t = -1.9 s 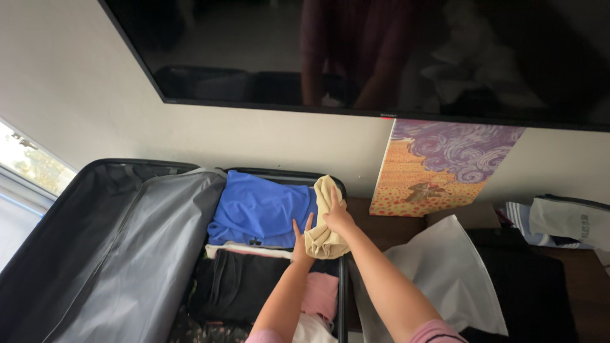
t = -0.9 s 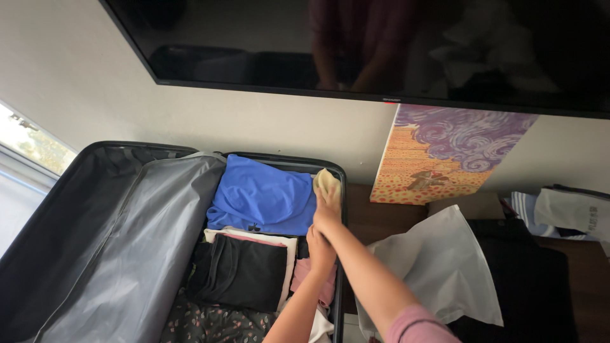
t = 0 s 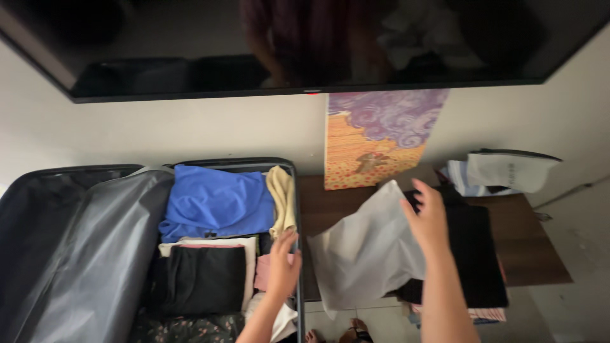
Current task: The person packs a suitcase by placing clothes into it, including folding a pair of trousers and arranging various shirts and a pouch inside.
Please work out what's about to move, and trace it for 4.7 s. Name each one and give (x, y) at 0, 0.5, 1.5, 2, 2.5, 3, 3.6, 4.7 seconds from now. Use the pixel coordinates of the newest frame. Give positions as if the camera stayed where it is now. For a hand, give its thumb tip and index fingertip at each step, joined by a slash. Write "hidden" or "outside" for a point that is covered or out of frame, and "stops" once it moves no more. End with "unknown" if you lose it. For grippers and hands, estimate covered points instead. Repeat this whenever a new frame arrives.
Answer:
large translucent white bag: (367, 250) (359, 266) (463, 294) outside outside outside hidden hidden
left hand: (299, 252)/(296, 235) (329, 240)/(333, 233) (398, 243)/(407, 221) outside outside outside (515, 312)/(512, 300) (412, 262)/(370, 230)
right hand: (397, 203)/(411, 184) (356, 284)/(346, 274) (499, 336)/(446, 285) outside outside outside outside/(584, 342) (524, 185)/(533, 175)

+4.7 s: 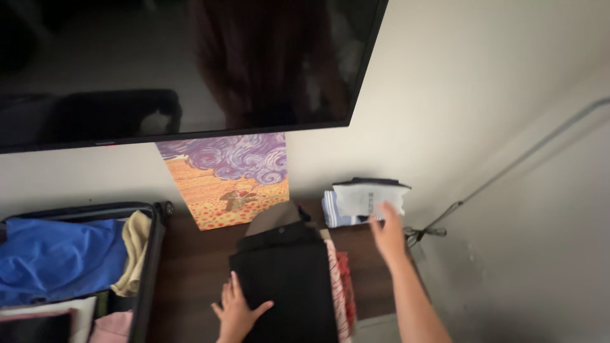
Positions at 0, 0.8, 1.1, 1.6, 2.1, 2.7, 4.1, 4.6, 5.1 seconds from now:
small translucent zip pouch: (368, 199) (368, 209) (363, 223) (343, 242) (234, 267) (216, 308) (258, 280) (293, 269) (297, 271)
stack of folded clothes topped by black trousers: (284, 281) (284, 281) (284, 281) (284, 281) (285, 282) (261, 306) (195, 319) stops
left hand: (271, 304)/(230, 273) (271, 272)/(237, 257) (294, 261)/(267, 240) (362, 269)/(352, 264) (225, 271)/(232, 270) (208, 315)/(216, 308) (259, 278)/(257, 274) (307, 283)/(292, 259) (303, 274)/(293, 254)
right hand: (372, 217)/(380, 206) (379, 209)/(383, 192) (379, 218)/(383, 206) (363, 264)/(363, 258) (343, 257)/(350, 239) (297, 307)/(305, 288) (292, 273)/(288, 254) (296, 271)/(298, 263) (300, 262)/(297, 263)

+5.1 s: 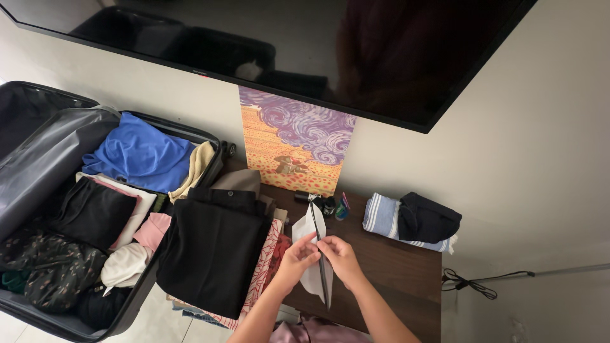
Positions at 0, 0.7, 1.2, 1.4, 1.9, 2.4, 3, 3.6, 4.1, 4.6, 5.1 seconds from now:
small translucent zip pouch: (314, 250) (305, 248) (305, 239) (304, 243) (294, 259) (296, 259) (310, 250) (297, 260) (303, 258) (307, 252) (308, 251)
colorful toothpaste tube: (342, 207) (342, 207) (342, 207) (342, 207) (342, 207) (355, 214) (316, 253) (301, 271) (304, 269) (307, 262) (311, 255)
purple toothbrush: hidden hidden hidden hidden (319, 227) hidden hidden (312, 236) (344, 245) (312, 262) hidden
left hand: (319, 255)/(317, 234) (312, 241)/(290, 220) (307, 224)/(305, 228) (306, 225)/(306, 226) (287, 244)/(292, 223) (288, 240)/(300, 220) (301, 235)/(301, 216) (283, 252)/(284, 238) (292, 240)/(300, 225) (298, 234)/(302, 221) (293, 239)/(307, 226)
right hand: (320, 243)/(318, 244) (314, 248)/(305, 238) (310, 255)/(306, 235) (317, 244)/(309, 239) (347, 212)/(358, 204) (374, 216)/(370, 213) (319, 244)/(321, 241) (313, 242)/(312, 233) (334, 255)/(340, 243) (314, 258)/(318, 256) (337, 206)/(340, 195)

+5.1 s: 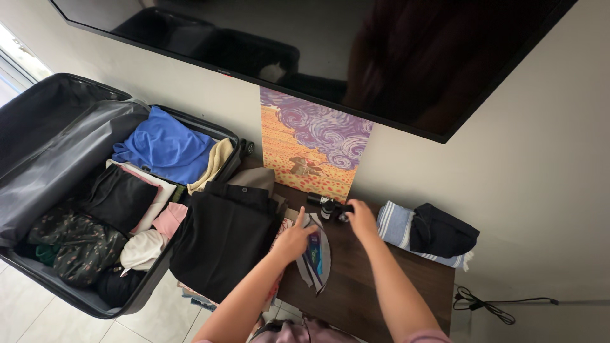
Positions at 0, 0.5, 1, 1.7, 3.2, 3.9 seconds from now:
small translucent zip pouch: (315, 253) (314, 254) (313, 250) (313, 250) (317, 259) (321, 241)
small dark bottle: (345, 212) (315, 246) (312, 245) hidden hidden hidden
small dark bottle: (328, 210) (328, 210) (330, 206) (308, 234) hidden hidden
small black tube with white label: (317, 199) (317, 199) (317, 199) (318, 198) (317, 240) hidden
left hand: (300, 239)/(315, 228) (308, 229)/(316, 217) (302, 234)/(312, 218) (300, 233)/(307, 215) (309, 243)/(311, 226) (313, 209)/(312, 207)
right hand: (346, 211)/(350, 200) (312, 239)/(312, 227) (335, 203)/(336, 193) (331, 208)/(332, 202) (305, 215)/(307, 214) (324, 232)/(328, 231)

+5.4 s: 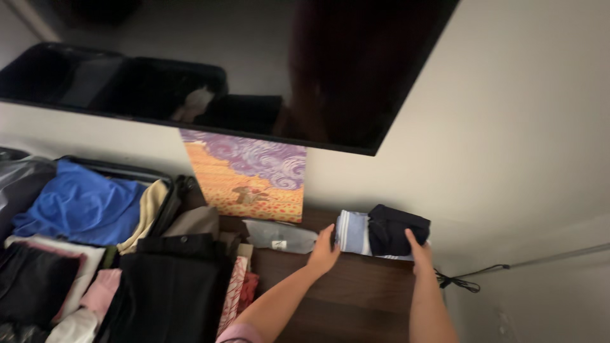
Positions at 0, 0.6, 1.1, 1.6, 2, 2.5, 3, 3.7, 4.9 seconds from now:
blue striped towel: (367, 235) (348, 292) (320, 320) outside outside outside (40, 331) (73, 342) (89, 328)
dark navy folded garment: (397, 232) (369, 280) (359, 283) (281, 262) (306, 290) (315, 303) stops
left hand: (338, 244)/(330, 222) (329, 302)/(324, 301) (313, 323)/(323, 306) outside outside outside outside outside (116, 280)/(118, 283)
right hand: (406, 227)/(416, 231) (382, 273)/(395, 264) (374, 289)/(365, 286) (292, 272)/(284, 258) (314, 294)/(320, 287) (180, 314)/(182, 309) (78, 298)/(92, 287) (84, 320)/(88, 296) outside/(51, 339)

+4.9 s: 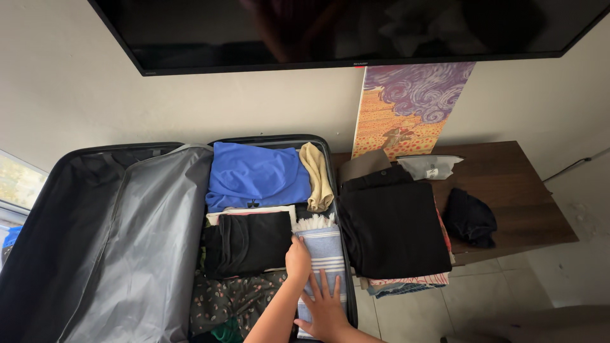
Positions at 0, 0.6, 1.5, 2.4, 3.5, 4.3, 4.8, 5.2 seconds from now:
small translucent zip pouch: (429, 167) (429, 167) (429, 167) (429, 167) (429, 167) (427, 178) (454, 175) (476, 171)
blue striped towel: (320, 272) (320, 282) (320, 279) (323, 284) (313, 275) (315, 280) (316, 284) (325, 282)
dark navy folded garment: (470, 218) (470, 218) (470, 218) (470, 218) (479, 207) (501, 208) stops
left hand: (302, 239)/(299, 243) (314, 249)/(297, 229) (340, 285)/(321, 250) (340, 240)/(321, 217) (319, 229)/(318, 230) (324, 229)/(309, 238) (324, 228)/(312, 236) (367, 250)/(353, 235)
right hand: (295, 324)/(298, 285) (313, 225)/(316, 221) (297, 227)/(303, 228) (443, 217)/(447, 213) (471, 209)/(487, 223) (434, 183)/(430, 167) (477, 174)/(470, 160) (432, 216)/(437, 195)

